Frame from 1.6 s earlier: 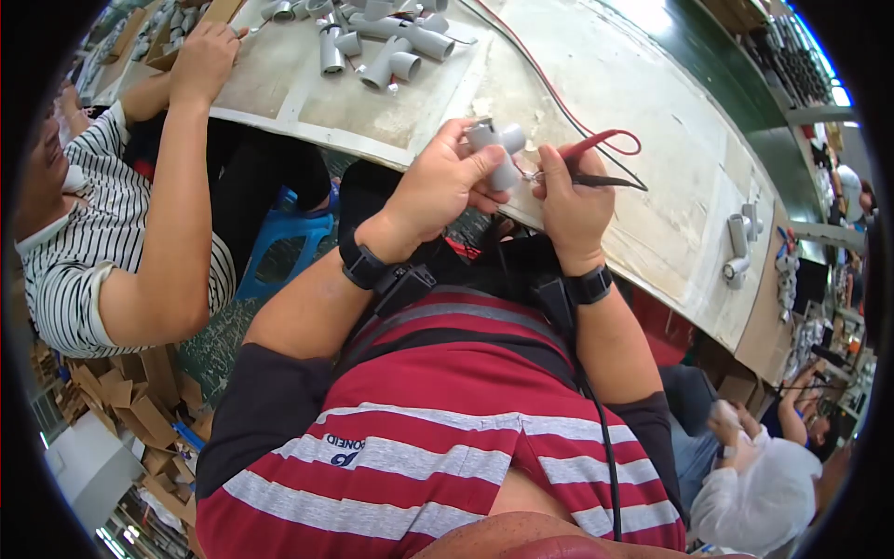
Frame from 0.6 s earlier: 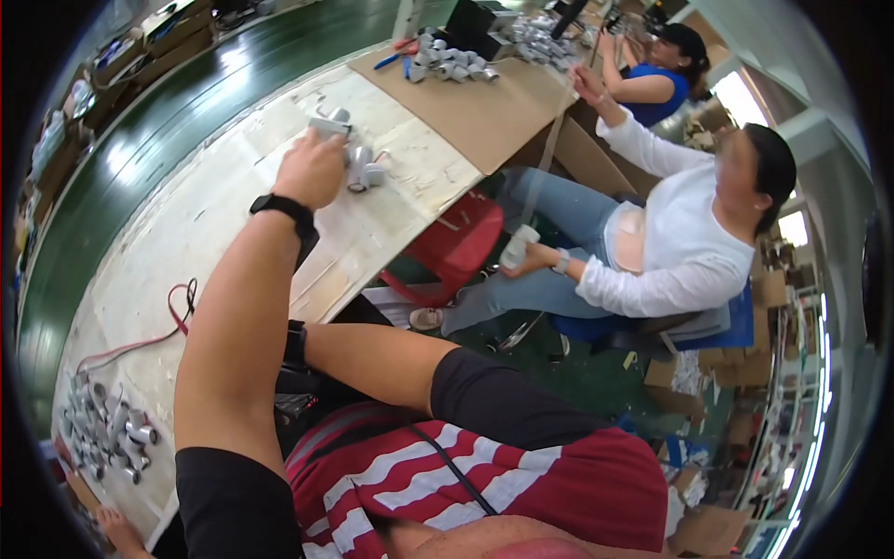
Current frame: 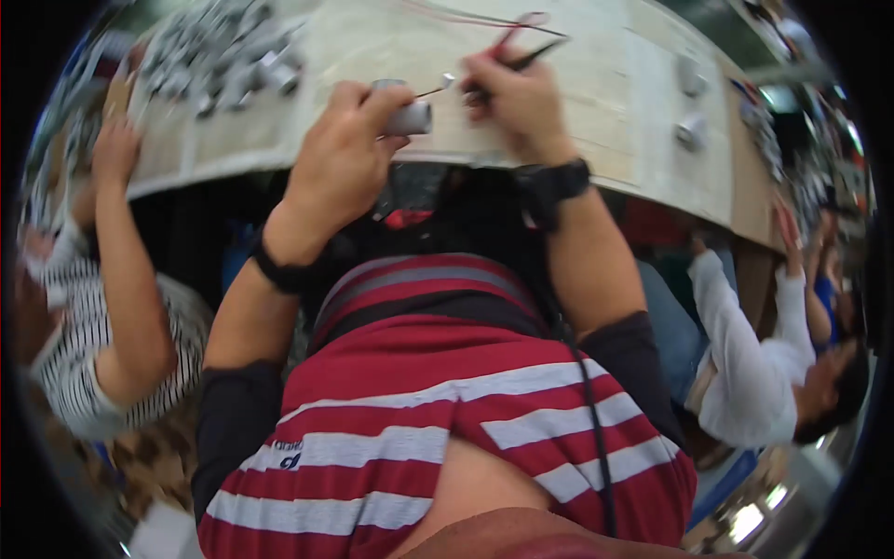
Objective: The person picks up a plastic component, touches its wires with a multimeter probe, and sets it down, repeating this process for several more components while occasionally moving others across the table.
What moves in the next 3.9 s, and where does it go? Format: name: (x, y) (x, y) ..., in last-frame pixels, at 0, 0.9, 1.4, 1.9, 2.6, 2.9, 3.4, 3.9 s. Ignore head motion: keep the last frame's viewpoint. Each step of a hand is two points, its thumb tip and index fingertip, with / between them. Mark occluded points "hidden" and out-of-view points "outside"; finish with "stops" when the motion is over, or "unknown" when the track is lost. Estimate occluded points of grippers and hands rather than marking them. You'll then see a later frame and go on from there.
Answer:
red and black test probes: (503, 63) (455, 65) (430, 80) (427, 74) (442, 74) (447, 76) (447, 80) (432, 79)
gray T-shaped plastic component: (404, 112) (383, 126) (363, 122) (362, 97) (329, 87) (323, 76) (305, 52) (305, 52)
left hand: (404, 136)/(416, 96) (382, 148)/(394, 111) (365, 140)/(349, 91) (385, 116)/(359, 69) (329, 95)/(314, 66) (320, 105)/(316, 66) (306, 62)/(296, 14) (95, 206)/(94, 198)
right hand: (470, 65)/(467, 71) (414, 67)/(420, 74) (398, 79)/(409, 85) (397, 77)/(406, 79) (406, 71)/(411, 79) (416, 77)/(422, 85) (416, 85)/(423, 93) (403, 95)/(413, 100)

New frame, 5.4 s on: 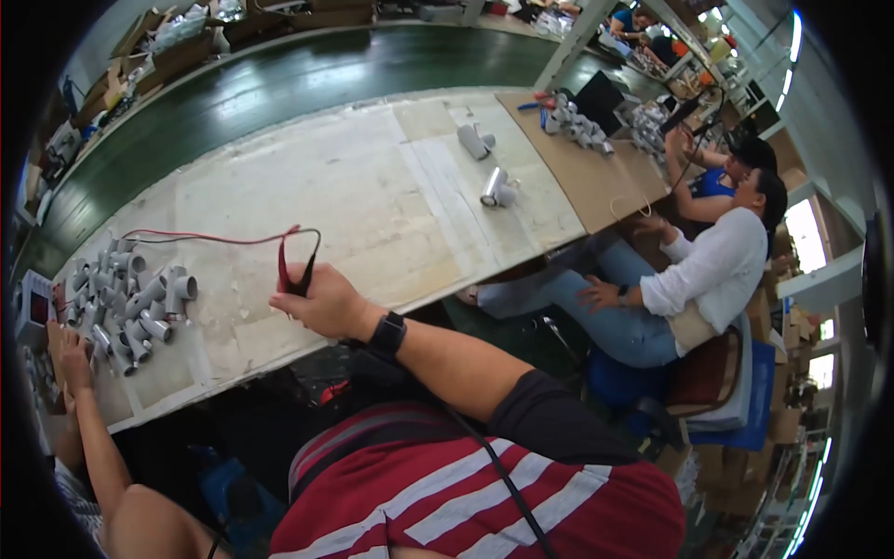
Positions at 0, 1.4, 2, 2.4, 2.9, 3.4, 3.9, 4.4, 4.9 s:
red and black test probes: (293, 279) hidden (286, 282) (296, 256) (272, 277) (260, 286) (261, 278) (245, 299) (247, 295)
gray T-shaped plastic component: (497, 187) (357, 220) (227, 366) (221, 344) (227, 352) (222, 350) (223, 339) (224, 350) (223, 349)
left hand: (81, 345)/(80, 341) (323, 205)/(338, 180) (193, 359)/(223, 324) (187, 335)/(224, 323) (197, 337)/(235, 335) (188, 337)/(235, 335) (189, 340)/(231, 328) (183, 350)/(221, 337) (184, 347)/(221, 336)
right hand: (269, 303)/(283, 301) (268, 296)/(259, 285) (269, 296)/(280, 287) (271, 278)/(284, 275) (247, 290)/(254, 291) (238, 303)/(245, 302) (235, 301)/(240, 302) (231, 312)/(239, 312) (232, 309)/(241, 309)

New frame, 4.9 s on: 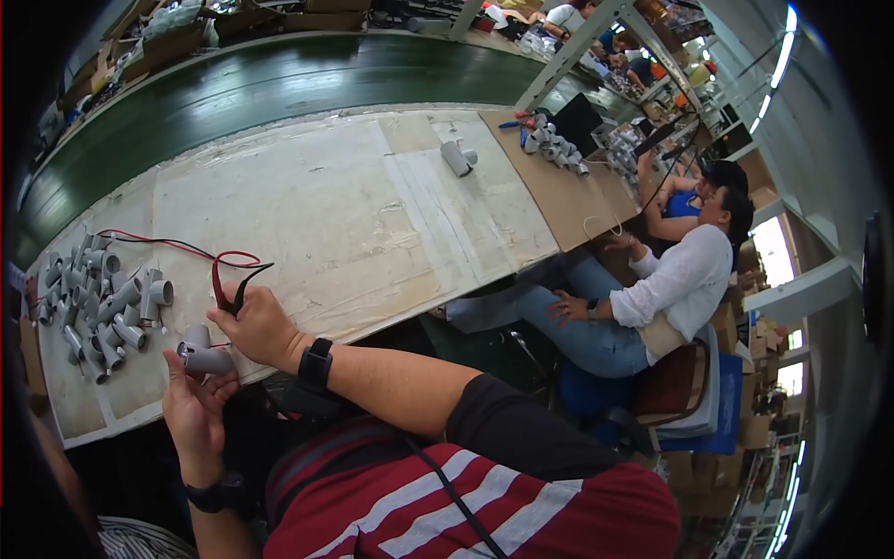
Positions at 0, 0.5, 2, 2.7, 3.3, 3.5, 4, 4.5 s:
red and black test probes: (229, 299) (251, 271) (252, 254) (272, 263) (314, 232) (283, 253) (274, 256) (283, 259)
gray T-shaped plastic component: (204, 355) (197, 325) hidden hidden hidden hidden hidden hidden
gray T-shaped plastic component: (458, 158) (458, 158) (448, 152) (191, 327) (216, 298) (217, 313) (227, 310) (238, 306)
left hand: (164, 351)/(201, 342) (218, 336)/(207, 323) (461, 183)/(469, 156) (174, 319)/(185, 288) (237, 315)/(211, 285) (243, 324)/(212, 292) (252, 326)/(219, 290) (260, 324)/(227, 289)
right hand: (213, 313)/(222, 313) (223, 300)/(234, 304) (276, 314)/(272, 307) (254, 290)/(266, 289) (283, 244)/(286, 254) (255, 258)/(260, 262) (244, 271)/(253, 274) (252, 273)/(259, 274)

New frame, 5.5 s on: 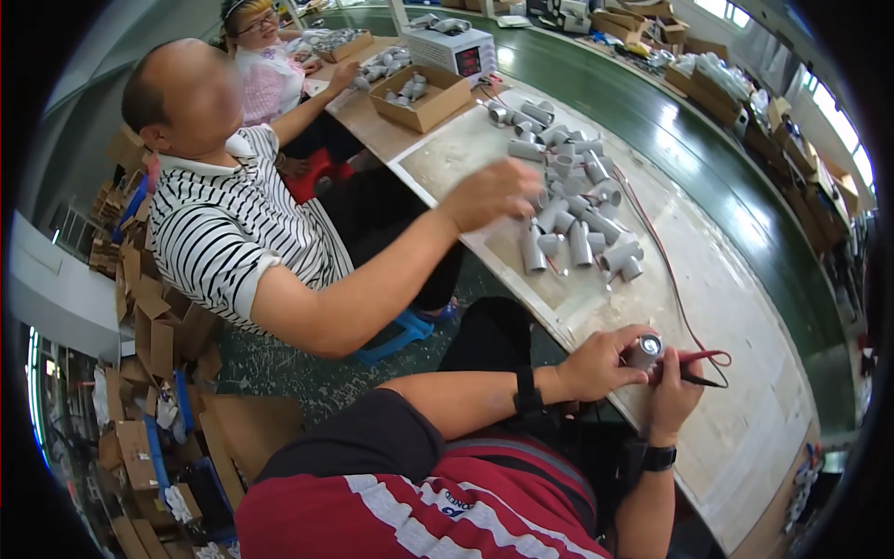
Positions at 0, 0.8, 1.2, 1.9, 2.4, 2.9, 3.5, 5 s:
red and black test probes: (687, 368) (689, 368) (690, 369) (691, 371) (688, 370) (687, 373) (707, 383) (718, 334)
gray T-shaped plastic component: (644, 352) (646, 355) (529, 223) hidden hidden hidden hidden hidden
pile of gray plastic components: (570, 184) (570, 184) (570, 184) (556, 163) (549, 136) (526, 126) (531, 151) (531, 151)
left hand: (641, 379)/(655, 332) (642, 383)/(655, 337) (538, 239)/(512, 211) (614, 262)/(620, 230) (556, 223)/(563, 192) (611, 170)/(615, 151) (633, 225)/(644, 211) (614, 327)/(623, 312)
right hand: (673, 350)/(671, 356) (675, 350)/(672, 356) (689, 352)/(684, 353) (684, 353)/(679, 353) (682, 352)/(677, 351) (680, 355)/(676, 356) (708, 361)/(702, 361) (703, 321)/(705, 319)

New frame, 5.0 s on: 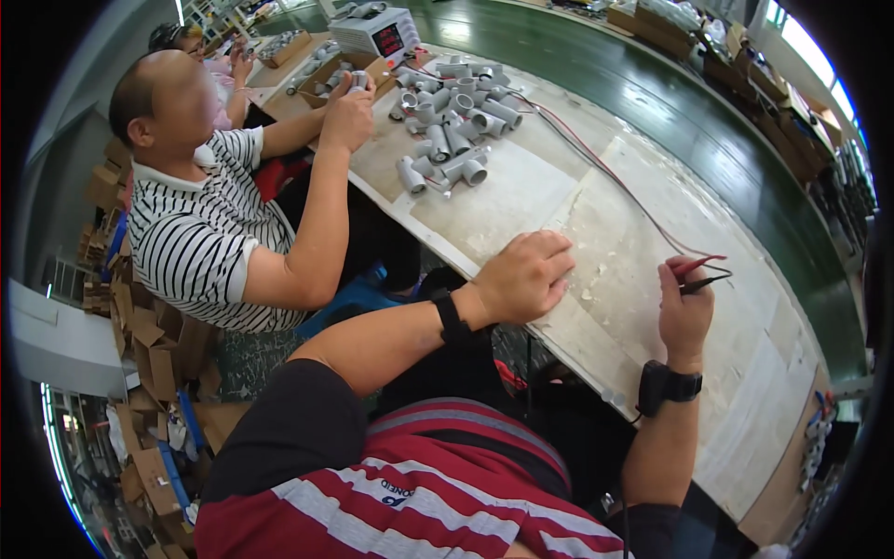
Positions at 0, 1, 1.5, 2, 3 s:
red and black test probes: (689, 277) (677, 290) (697, 285) (700, 285) (680, 258)
right hand: (668, 264)/(671, 261) (652, 280)/(652, 273) (677, 275)/(675, 267) (682, 276)/(681, 271) (661, 263)/(665, 266)

